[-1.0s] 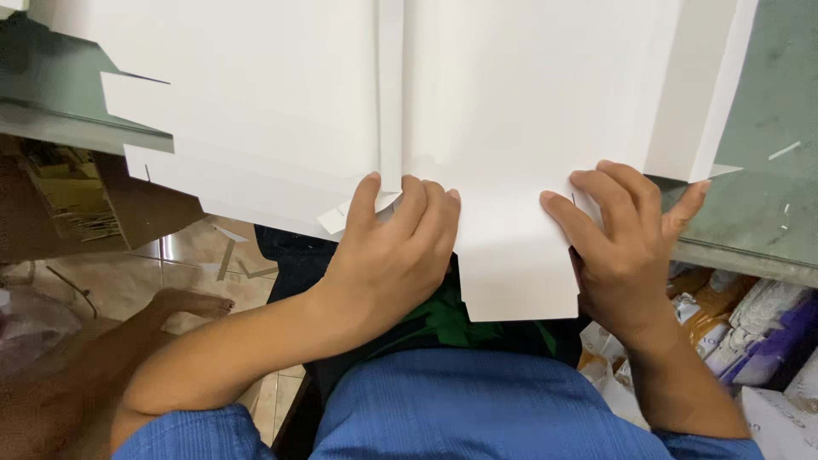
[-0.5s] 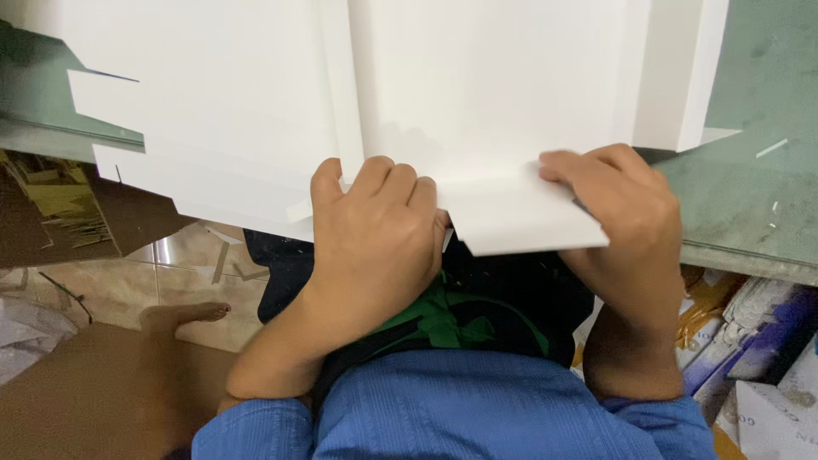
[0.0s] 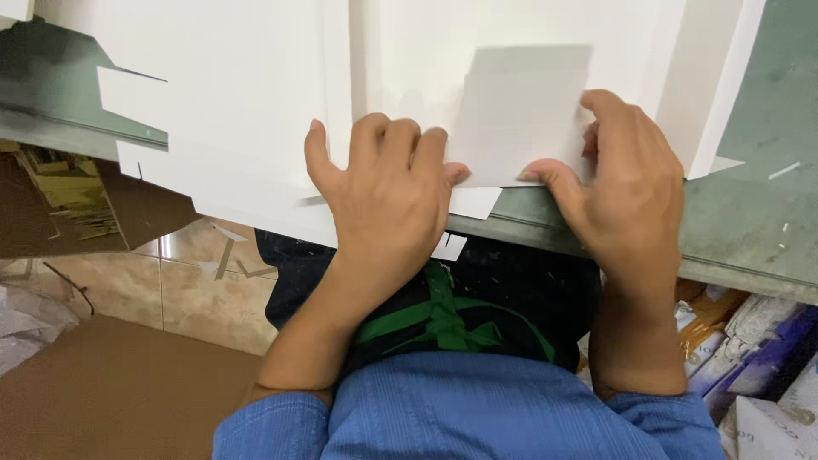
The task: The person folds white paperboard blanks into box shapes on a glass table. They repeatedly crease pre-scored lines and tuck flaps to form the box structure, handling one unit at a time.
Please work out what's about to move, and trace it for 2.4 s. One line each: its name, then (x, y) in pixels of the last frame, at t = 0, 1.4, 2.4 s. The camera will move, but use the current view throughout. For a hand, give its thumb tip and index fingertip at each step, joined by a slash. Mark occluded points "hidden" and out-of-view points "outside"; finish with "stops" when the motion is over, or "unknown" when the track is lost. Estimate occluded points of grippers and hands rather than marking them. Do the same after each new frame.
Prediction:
white paperboard box blank: (505, 87) (510, 69) (503, 65)
left hand: (455, 156)/(430, 152) (447, 188)/(468, 184) (475, 166)/(442, 127)
right hand: (530, 159)/(590, 124) (580, 182)/(563, 191) (514, 166)/(562, 139)

